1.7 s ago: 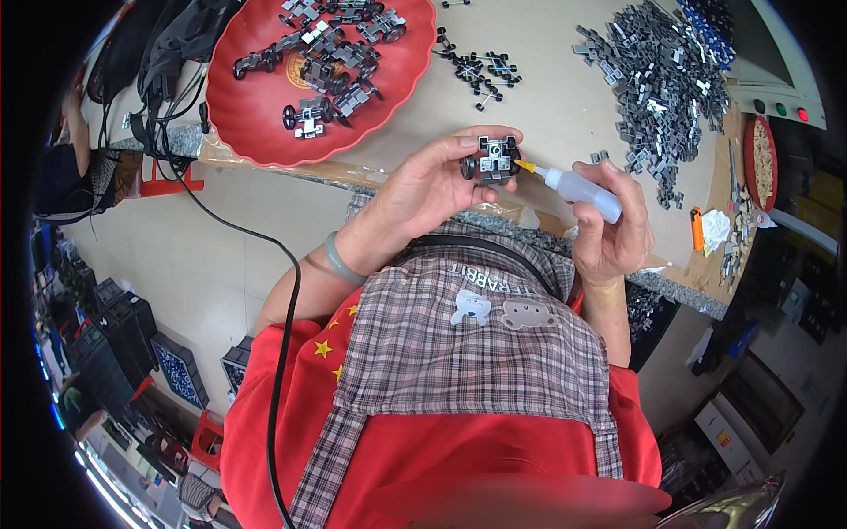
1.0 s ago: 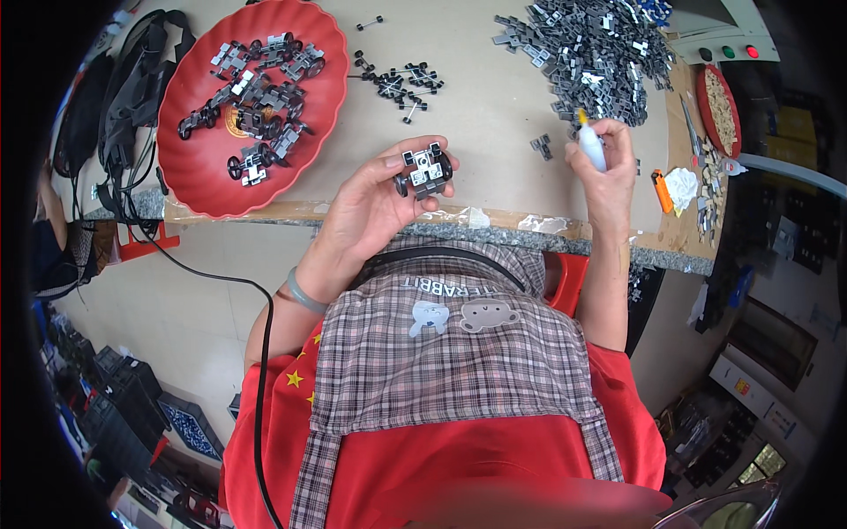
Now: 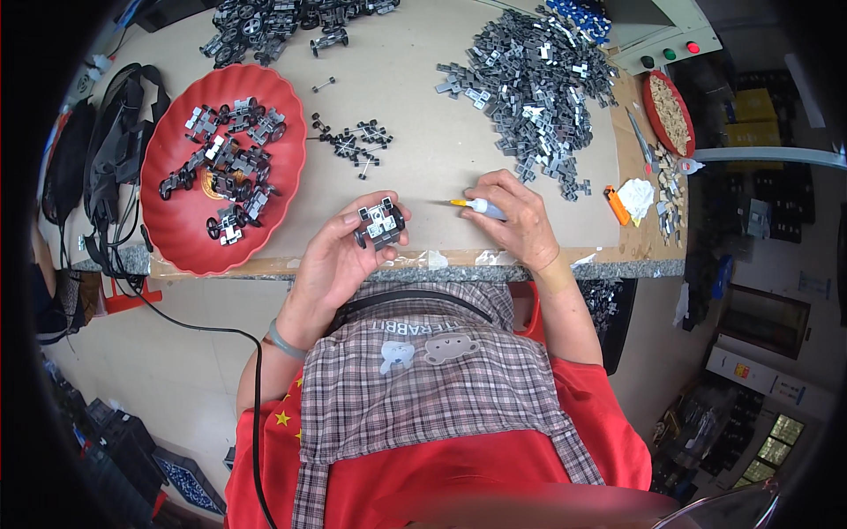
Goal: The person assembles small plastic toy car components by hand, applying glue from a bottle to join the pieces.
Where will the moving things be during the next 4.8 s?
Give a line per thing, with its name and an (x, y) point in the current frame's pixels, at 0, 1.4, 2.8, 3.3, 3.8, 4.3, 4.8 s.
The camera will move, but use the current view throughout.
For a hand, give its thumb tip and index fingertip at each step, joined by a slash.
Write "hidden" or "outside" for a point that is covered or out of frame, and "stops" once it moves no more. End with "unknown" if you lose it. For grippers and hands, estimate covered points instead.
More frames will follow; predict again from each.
glue bottle with yellow nozzle: (484, 208) (481, 217) (468, 218) (455, 221) (459, 225) (453, 233) (458, 217)
gray toy car chassis with black wheels: (380, 224) (412, 236) (419, 235) (406, 210) (410, 213) (408, 222) (415, 213)
left hand: (353, 213)/(393, 195) (403, 214)/(432, 203) (413, 224)/(424, 198) (410, 230)/(409, 208) (415, 231)/(416, 211) (417, 238)/(415, 217) (418, 229)/(413, 205)
right hand: (476, 209)/(472, 193) (448, 233)/(452, 210) (435, 245)/(430, 219) (420, 231)/(423, 216) (424, 233)/(429, 222) (419, 244)/(425, 229) (432, 225)/(429, 215)

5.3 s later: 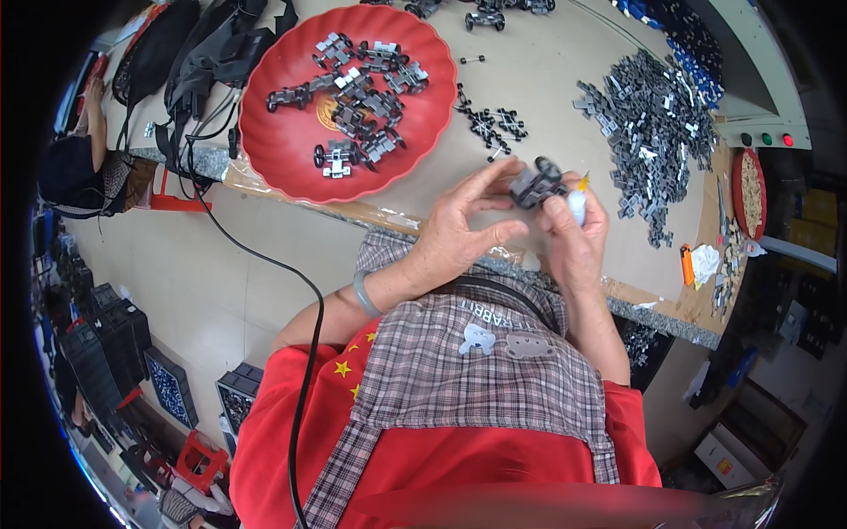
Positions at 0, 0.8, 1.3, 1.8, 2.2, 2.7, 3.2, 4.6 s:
glue bottle with yellow nozzle: (576, 204) (509, 27) (573, 136) (526, 238) (560, 150) (558, 135) (551, 218) (572, 225)
gray toy car chassis with black wheels: (536, 184) (344, 132) stops
gray toy car chassis with black wheels: (484, 19) (481, 22) (512, 104) (510, 184) (491, 197) (492, 200) (505, 213) (501, 221)
small axle with black wheels: hidden hidden hidden hidden hidden (523, 133) (508, 191) (505, 204)
left hand: (523, 219)/(519, 184) (513, 237)/(528, 221) (495, 186)/(508, 146) (486, 183)/(513, 159) (462, 181)/(496, 169) (460, 182)/(499, 172) (478, 195)/(511, 188) (487, 204)/(510, 194)
right hand: (545, 200)/(547, 198) (499, 30)/(496, 11) (541, 112)/(546, 98) (509, 217)/(514, 200) (541, 144)/(544, 128) (537, 133)/(541, 121) (530, 212)/(526, 191) (558, 231)/(564, 203)

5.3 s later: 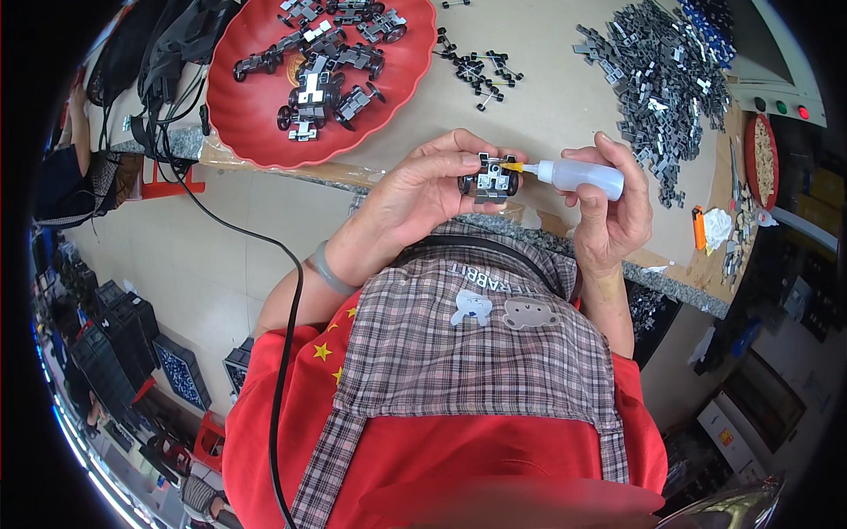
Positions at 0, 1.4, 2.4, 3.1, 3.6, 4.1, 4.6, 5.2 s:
glue bottle with yellow nozzle: (580, 176) (576, 180) (564, 188) (582, 191) (622, 185) (671, 171) (652, 166) (645, 161)
right hand: (577, 184)/(598, 136) (562, 192)/(597, 143) (552, 200)/(581, 151) (574, 201)/(603, 158) (609, 188)/(637, 160) (653, 163)/(666, 156) (638, 160)/(650, 155) (629, 155)/(644, 148)

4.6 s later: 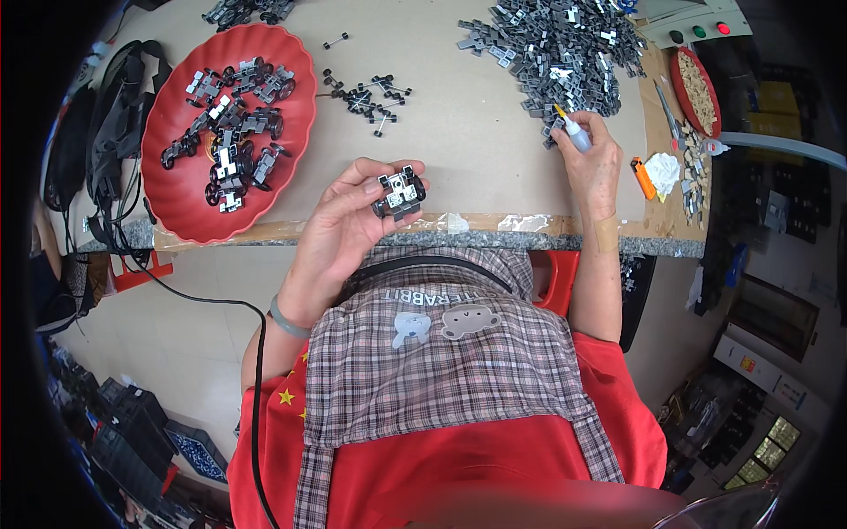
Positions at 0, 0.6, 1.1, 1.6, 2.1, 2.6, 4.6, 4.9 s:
glue bottle with yellow nozzle: (576, 134) (565, 131) (527, 147) (524, 161) (500, 190) (498, 200) (478, 186) (473, 185)
gray toy car chassis with black wheels: (401, 193) (403, 193) (405, 193) (408, 195) (427, 197) (433, 201) (435, 172) (429, 170)
small gray plastic cover plate: (551, 138) hidden hidden hidden (455, 186) (450, 189) hidden hidden
right hand: (559, 133)/(570, 123) (548, 131)/(562, 119) (498, 148)/(506, 131) (516, 162)/(509, 141) (460, 203)/(462, 180) (454, 205)/(456, 184) (441, 192)/(448, 190) (433, 190)/(442, 188)

